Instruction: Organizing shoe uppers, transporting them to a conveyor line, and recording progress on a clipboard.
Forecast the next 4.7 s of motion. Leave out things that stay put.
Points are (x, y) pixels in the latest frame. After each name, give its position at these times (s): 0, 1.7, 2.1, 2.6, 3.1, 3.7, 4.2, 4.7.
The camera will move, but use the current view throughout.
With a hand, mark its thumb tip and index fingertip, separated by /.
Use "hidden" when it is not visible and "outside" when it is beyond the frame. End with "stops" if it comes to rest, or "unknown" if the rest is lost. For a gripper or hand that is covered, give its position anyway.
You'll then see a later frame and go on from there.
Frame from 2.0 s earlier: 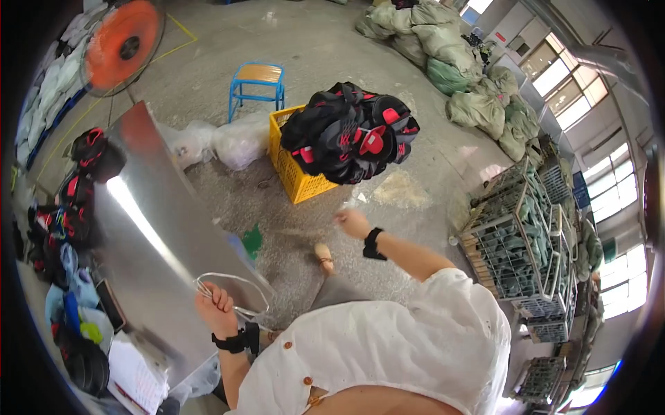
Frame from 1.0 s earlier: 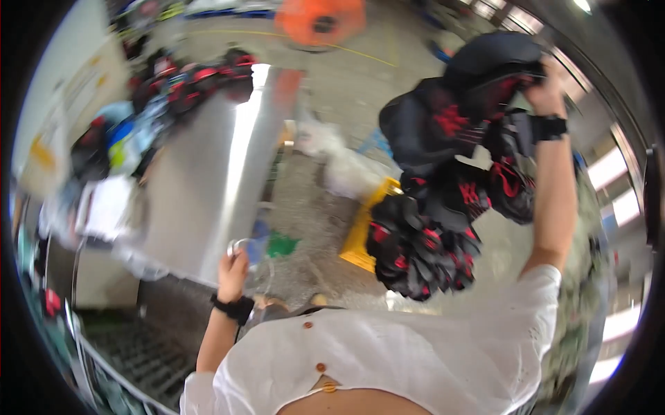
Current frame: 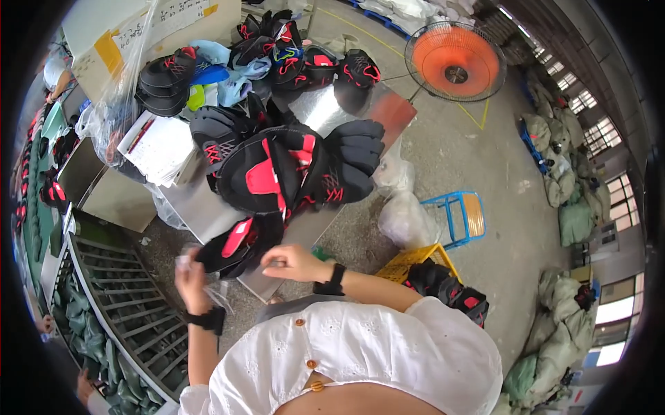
bunch of white strings: (208, 284) (262, 282) (176, 237) (175, 239) (195, 151) (224, 168) (185, 207) (205, 163)
strung bundle of black-and-red shoe uppers: (281, 176) (275, 179) (265, 175) (267, 159) (271, 152) (269, 159) (271, 158) (284, 164)
left hand: (195, 269)/(188, 254) (240, 260)/(215, 255) (216, 204)/(205, 180) (210, 185)/(209, 189) (231, 126)/(231, 116) (209, 128)/(211, 111) (194, 184)/(194, 179) (236, 132)/(234, 136)
right hand: (270, 266)/(270, 251) (361, 174)/(351, 165) (276, 186)/(269, 166) (273, 166)/(266, 170) (249, 105)/(235, 105) (261, 98)/(250, 99) (297, 108)/(293, 103) (280, 114)/(282, 107)

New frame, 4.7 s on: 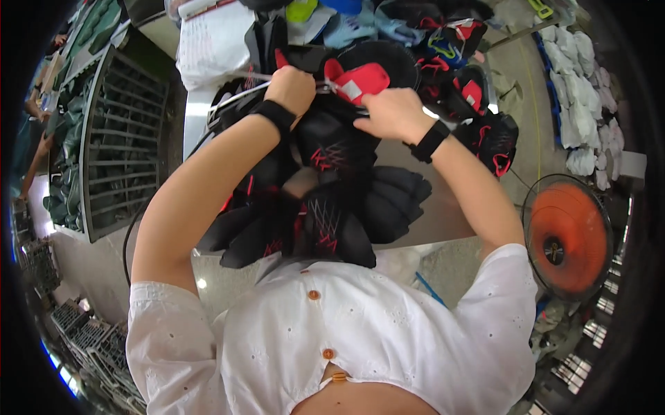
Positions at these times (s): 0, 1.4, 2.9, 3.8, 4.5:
bunch of white strings: (241, 98) (263, 134) (360, 177) (220, 237) (199, 230)
strung bundle of black-and-red shoe uppers: (317, 171) (308, 142) (401, 168) (364, 194) (321, 200)
stack of black-and-red shoe uppers: hidden hidden (227, 203) (218, 213) (198, 195)
stack of black-and-red shoe uppers: hidden hidden (249, 99) (249, 99) (291, 98)
left hand: (303, 91)/(299, 91) (286, 80)/(288, 82) (421, 168)/(441, 148) (213, 230)/(192, 197) (188, 222)/(180, 164)
right hand: (363, 120)/(375, 112) (286, 98)/(294, 99) (482, 184)/(483, 178) (315, 234)/(317, 231) (323, 65)/(352, 49)

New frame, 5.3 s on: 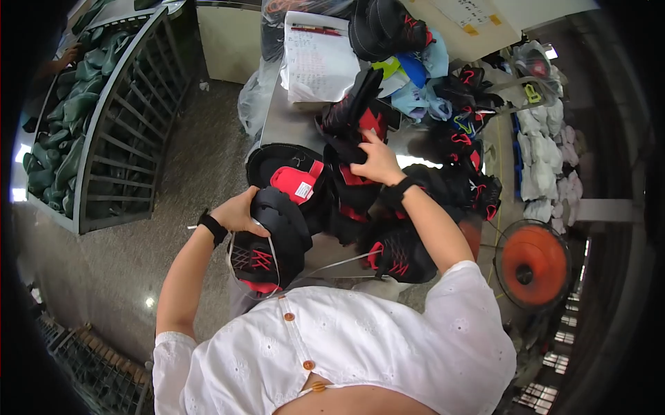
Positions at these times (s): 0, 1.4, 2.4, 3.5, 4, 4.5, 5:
bunch of white strings: (268, 247) (273, 241) (274, 244) (263, 213) (258, 217) (220, 197) (115, 142)
stack of black-and-red shoe uppers: (275, 218) (279, 218) (282, 214) (266, 176) (262, 180) (217, 152) (111, 104)
stack of black-and-red shoe uppers: (353, 145) (369, 142) (357, 157) (336, 214) (332, 220) (346, 208) (241, 11)
left hand: (266, 236)/(261, 191) (271, 234)/(268, 186) (270, 229)/(272, 183) (249, 185)/(255, 164) (241, 193)/(246, 169) (194, 176)/(197, 151) (98, 134)/(98, 114)
right hand: (354, 167)/(357, 151) (365, 103)/(374, 97) (356, 193)/(346, 176) (366, 215)/(365, 207) (319, 242)/(341, 218) (358, 230)/(366, 221) (259, 31)/(272, 20)

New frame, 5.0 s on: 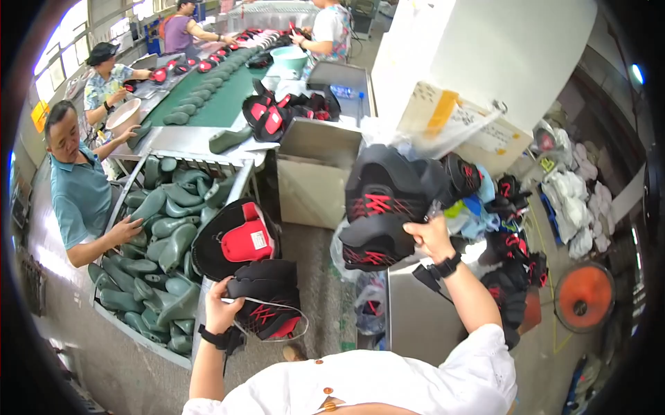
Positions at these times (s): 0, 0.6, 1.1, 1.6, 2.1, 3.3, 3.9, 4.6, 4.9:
bunch of white strings: (266, 305) (258, 114) (269, 85) (297, 83) hidden (425, 332) (432, 333) (439, 335) (397, 267)
stack of black-and-red shoe uppers: (251, 270) (253, 81) (264, 61) (285, 70) (308, 84) hidden hidden hidden (310, 95)
stack of black-and-red shoe uppers: (387, 207) (336, 72) (334, 100) (347, 106) stops
single black-and-red shoe upper: (439, 385) (439, 385) (439, 385) (439, 385) (439, 385) (439, 385) (411, 362) (493, 400) (467, 387)
left hand: (243, 296)/(235, 277) (234, 114)/(231, 104) (249, 84)/(248, 82) (279, 87)/(275, 90) (312, 114)/(321, 108) (386, 336)/(418, 324) (353, 295)/(362, 285) (423, 371)/(433, 355) (449, 382)/(440, 373)
right hand: (407, 226)/(411, 215) (340, 76)/(345, 71) (341, 105)/(339, 105) (340, 133)/(340, 133) (380, 143)/(381, 139) (332, 411)/(330, 410) (373, 346)/(380, 341) (440, 408)/(443, 404) (427, 401)/(427, 394)

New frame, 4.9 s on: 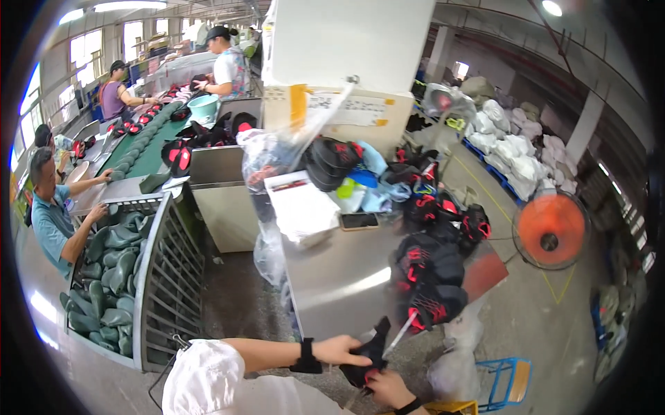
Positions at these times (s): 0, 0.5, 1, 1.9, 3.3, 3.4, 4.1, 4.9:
bunch of white strings: (291, 252) (209, 160) (296, 173) (385, 184) hidden hidden hidden hidden
strung bundle of black-and-red shoe uppers: (431, 275) (431, 275) (431, 275) (396, 261) hidden hidden hidden hidden
single black-and-red shoe upper: (368, 355) (197, 139) hidden hidden hidden hidden hidden hidden
small black thread snips: hidden (262, 282) hidden hidden (128, 411) (123, 407) hidden hidden
left hand: (368, 358)/(361, 352) (197, 133)/(204, 137) (313, 193)/(317, 191) (441, 228)/(436, 226) unknown
right hand: (366, 389)/(363, 381) (272, 284)/(262, 275) (377, 324)/(380, 321) (374, 338)/(373, 339) (129, 414)/outside (124, 411)/outside unknown

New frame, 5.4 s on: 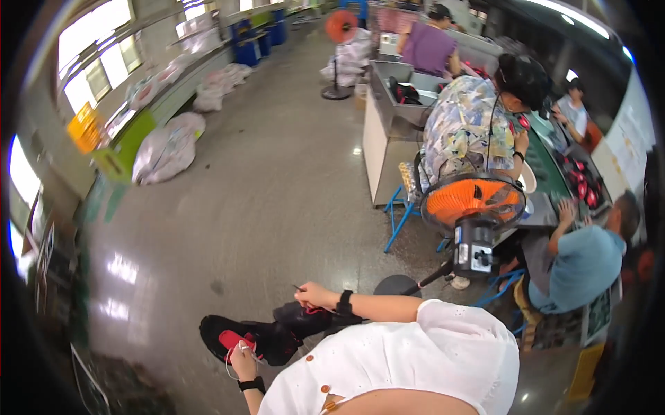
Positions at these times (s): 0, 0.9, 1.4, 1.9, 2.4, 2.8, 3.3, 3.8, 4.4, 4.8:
bunch of white strings: (235, 358) (272, 107) (387, 66) (386, 61) (335, 64) (299, 152) (265, 232) (262, 368) outside outside
strung bundle of black-and-red shoe uppers: (272, 332) (305, 105) (406, 72) (406, 91) (406, 91) (406, 91) hidden hidden hidden hidden
small black thread snips: (300, 289) hidden hidden hidden (331, 102) (266, 152) (240, 245) (238, 385) outside outside
left hand: (242, 343)/(248, 350) (275, 95)/(277, 103) (389, 66)/(391, 70) (384, 51)/(385, 51) (343, 62)/(344, 66) (316, 152)/(313, 157) (271, 250)/(264, 250) (265, 357)/(263, 359) outside outside
right hand: (296, 295)/(301, 303) (349, 85)/(349, 88) (416, 91)/(417, 92) (397, 114)/(398, 117) (334, 98)/(331, 103) (271, 150)/(278, 155) (244, 251)/(245, 244) (247, 389)/(251, 385) outside outside

